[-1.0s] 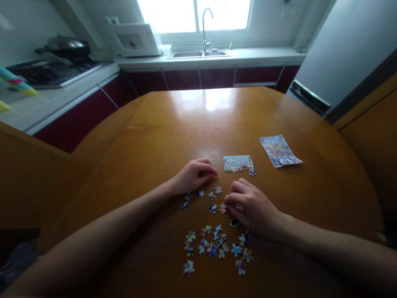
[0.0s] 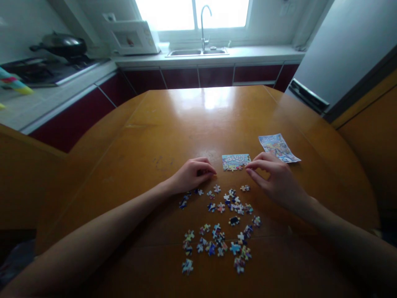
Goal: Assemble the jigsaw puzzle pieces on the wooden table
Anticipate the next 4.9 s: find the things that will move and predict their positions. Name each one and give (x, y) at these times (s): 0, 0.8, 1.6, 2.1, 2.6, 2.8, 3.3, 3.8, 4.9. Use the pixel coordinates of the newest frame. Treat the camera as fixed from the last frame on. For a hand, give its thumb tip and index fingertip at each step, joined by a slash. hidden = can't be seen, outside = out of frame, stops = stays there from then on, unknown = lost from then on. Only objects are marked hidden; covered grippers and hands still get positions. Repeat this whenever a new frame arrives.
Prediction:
small bluish jigsaw piece: (246, 168) (252, 169) (252, 173) (252, 174) (252, 174) (252, 174) hidden hidden hidden
right hand: (248, 170)/(246, 172) (255, 168)/(254, 173) (254, 175)/(255, 178) (254, 174)/(255, 177) (254, 175)/(254, 178) (254, 175)/(255, 178) (238, 206)/(238, 208) (237, 208)/(237, 211) (237, 201)/(239, 203)

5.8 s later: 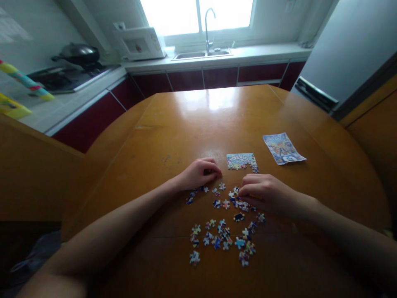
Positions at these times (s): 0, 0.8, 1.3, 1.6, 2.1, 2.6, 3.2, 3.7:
green-yellow jigsaw piece: (196, 229) (196, 229) (197, 229) (195, 229) (221, 180) (245, 164) (247, 165) (247, 167)
left hand: (219, 175)/(223, 177) (196, 235)/(199, 235) (198, 232)/(198, 237) (197, 231)/(200, 234) (223, 178)/(220, 181) (248, 160)/(247, 162) (249, 162)/(250, 164) (247, 164)/(248, 166)
right hand: (241, 199)/(243, 201) (248, 191)/(248, 196) (256, 179)/(253, 184) (256, 178)/(253, 183) (275, 141)/(274, 148) (266, 145)/(265, 151) (264, 145)/(263, 152) (262, 147)/(260, 153)

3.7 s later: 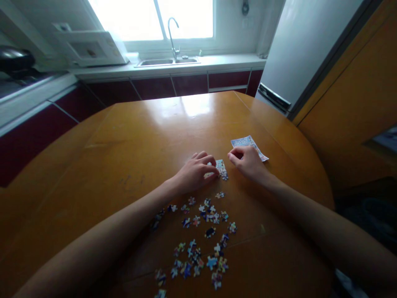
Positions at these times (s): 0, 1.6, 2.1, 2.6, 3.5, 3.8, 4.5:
left hand: (217, 174)/(219, 175) (192, 146)/(201, 149) (181, 151)/(185, 155) unknown
right hand: (229, 155)/(229, 161) (209, 164)/(204, 162) (205, 158)/(204, 153) (199, 160)/(199, 155) (189, 168)/(190, 168) (190, 168)/(190, 168) (185, 176)/(185, 172)

